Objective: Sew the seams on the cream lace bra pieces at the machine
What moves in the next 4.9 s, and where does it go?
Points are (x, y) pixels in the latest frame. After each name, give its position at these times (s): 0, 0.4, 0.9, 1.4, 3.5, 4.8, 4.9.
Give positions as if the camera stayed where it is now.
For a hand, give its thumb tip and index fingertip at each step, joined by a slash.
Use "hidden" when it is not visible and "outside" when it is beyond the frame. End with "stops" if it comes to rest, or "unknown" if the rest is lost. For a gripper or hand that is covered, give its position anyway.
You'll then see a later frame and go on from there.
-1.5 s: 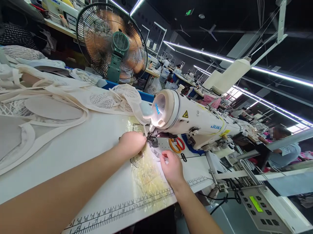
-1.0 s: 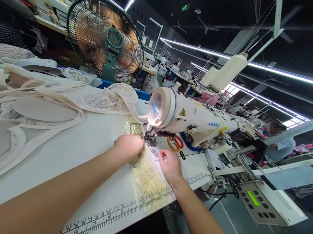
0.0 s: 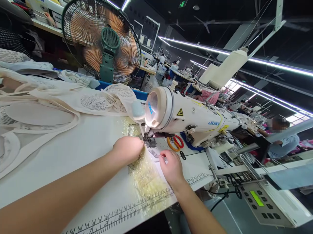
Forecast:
left hand: (130, 155)/(136, 152) (129, 157)/(136, 151) (130, 155)/(136, 153) (129, 157)/(136, 153) (142, 122)/(142, 123) unknown

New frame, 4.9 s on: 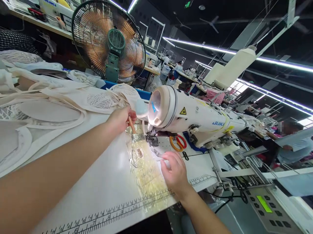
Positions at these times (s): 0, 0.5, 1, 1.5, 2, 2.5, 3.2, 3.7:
wooden-handled awl: (131, 124) (158, 192) (160, 164) (159, 162) (160, 161) (157, 164) (161, 167) (170, 183)
narrow white fabric strip: (157, 159) (154, 159) (149, 153) (150, 153) (150, 152) (150, 152) (151, 153) (153, 160)
left hand: (134, 109)/(138, 116) (145, 156)/(160, 175) (143, 169)/(145, 158) (142, 167)/(146, 158) (142, 167)/(146, 158) (142, 167)/(147, 157) (143, 168)/(146, 158) (143, 170)/(146, 158)
right hand: (165, 160)/(161, 158) (153, 198)/(155, 175) (154, 157)/(148, 155) (154, 156)/(149, 155) (155, 155)/(149, 155) (153, 157)/(149, 162) (155, 158)/(150, 160) (162, 173)/(157, 169)

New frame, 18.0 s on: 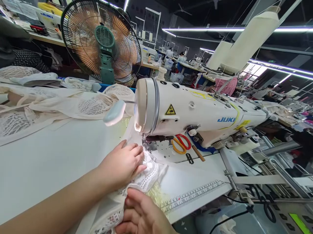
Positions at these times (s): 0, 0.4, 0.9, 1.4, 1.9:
cream lace bra piece: (133, 184) (130, 182) (118, 182) (112, 180) (113, 176)
left hand: (143, 164)/(142, 159) (141, 161)/(136, 158) (131, 160)/(137, 148) (128, 179)/(134, 183) (138, 178)/(139, 179)
right hand: (124, 221)/(120, 195) (120, 221)/(118, 192) outside/(122, 193) (152, 171)/(151, 176) (149, 170)/(149, 174)

